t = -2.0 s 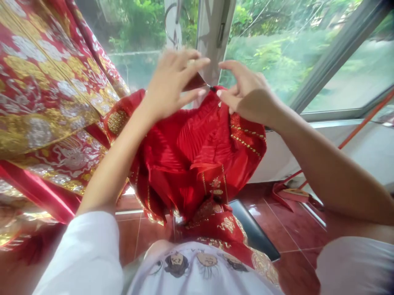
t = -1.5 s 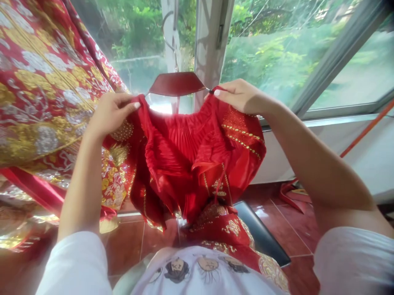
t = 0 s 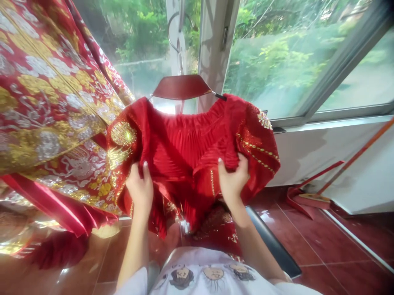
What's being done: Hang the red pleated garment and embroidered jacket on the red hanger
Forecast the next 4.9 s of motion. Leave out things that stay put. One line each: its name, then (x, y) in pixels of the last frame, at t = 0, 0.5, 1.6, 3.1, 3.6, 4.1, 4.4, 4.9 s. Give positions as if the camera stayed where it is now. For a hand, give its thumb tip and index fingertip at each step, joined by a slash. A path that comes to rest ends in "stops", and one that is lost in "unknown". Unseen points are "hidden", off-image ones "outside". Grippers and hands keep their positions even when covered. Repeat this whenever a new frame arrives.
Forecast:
left hand: (144, 164)/(145, 167) (159, 176)/(158, 174) (192, 187)/(193, 190) (188, 192)/(186, 191) (193, 195)/(194, 194) unknown
right hand: (221, 159)/(232, 153) (214, 173)/(217, 169) (190, 181)/(190, 189) (196, 186)/(197, 185) (198, 196)/(201, 197) (195, 197)/(194, 200) (197, 196)/(195, 197) (198, 198)/(196, 202)

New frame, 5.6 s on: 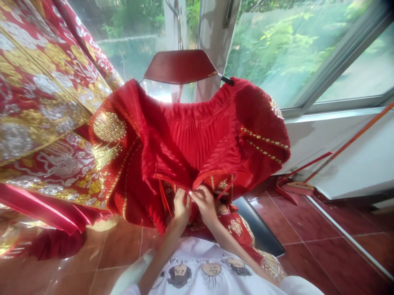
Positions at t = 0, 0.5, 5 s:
left hand: (188, 193)/(191, 194) (189, 195)/(190, 189) (188, 166)/(189, 174)
right hand: (190, 191)/(196, 190) (190, 191)/(197, 189) (193, 163)/(198, 169)

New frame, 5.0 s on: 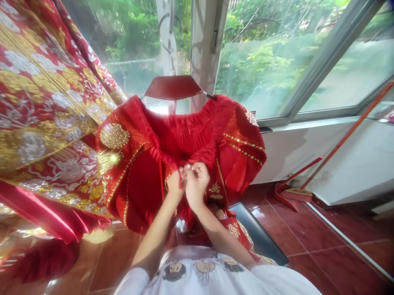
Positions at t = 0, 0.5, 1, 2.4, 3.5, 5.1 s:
right hand: (188, 166)/(193, 171) (181, 161)/(185, 160) (175, 173)/(169, 164) (189, 172)/(190, 167) (178, 186)/(174, 190) (178, 187)/(171, 189)

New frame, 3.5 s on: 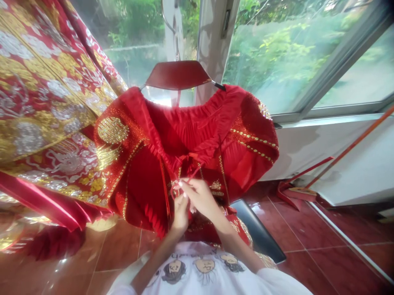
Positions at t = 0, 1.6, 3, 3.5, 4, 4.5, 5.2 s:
left hand: (186, 193)/(192, 208) (179, 184)/(177, 183) (165, 163)/(163, 167) (145, 152)/(145, 155) (184, 163)/(187, 163) (187, 137)/(178, 146) (157, 143)/(160, 144)
right hand: (179, 183)/(174, 187) (179, 184)/(172, 186) (207, 174)/(201, 176) (216, 153)/(209, 152) (202, 148)/(200, 150) (210, 142)/(213, 152) (212, 148)/(214, 137)

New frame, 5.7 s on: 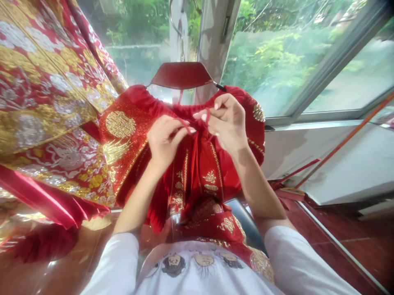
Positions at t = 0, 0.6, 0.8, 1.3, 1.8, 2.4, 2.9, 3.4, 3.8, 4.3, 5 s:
left hand: (188, 125)/(188, 129) (193, 131)/(191, 136) (191, 133)/(192, 137) (191, 134)/(189, 139) (189, 136)/(188, 140) (184, 132)/(185, 136) (189, 118)/(182, 115) (181, 122)/(178, 122) (184, 123)/(182, 123) (183, 130)/(180, 130) (152, 105)/(140, 83)
right hand: (196, 116)/(202, 106) (198, 129)/(189, 109) (198, 128)/(188, 112) (196, 129)/(188, 112) (200, 132)/(188, 117) (210, 126)/(208, 117) (207, 126)/(205, 118) (211, 130)/(208, 122) (207, 131)/(206, 128) (212, 125)/(212, 122) (227, 103)/(231, 85)

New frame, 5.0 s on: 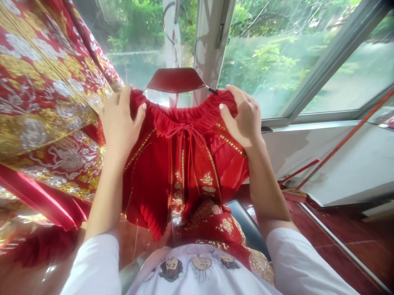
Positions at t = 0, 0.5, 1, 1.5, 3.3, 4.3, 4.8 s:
left hand: (149, 108)/(137, 88) (136, 94)/(119, 108) (133, 89)/(133, 105) (152, 121)/(150, 105) (142, 91)/(136, 93) (126, 94)/(125, 112) (185, 202)/(193, 187)
right hand: (220, 106)/(223, 88) (228, 94)/(228, 104) (223, 89)/(225, 103) (221, 107)/(208, 107) (216, 88)/(228, 101) (237, 96)/(252, 111) (215, 182)/(230, 160)

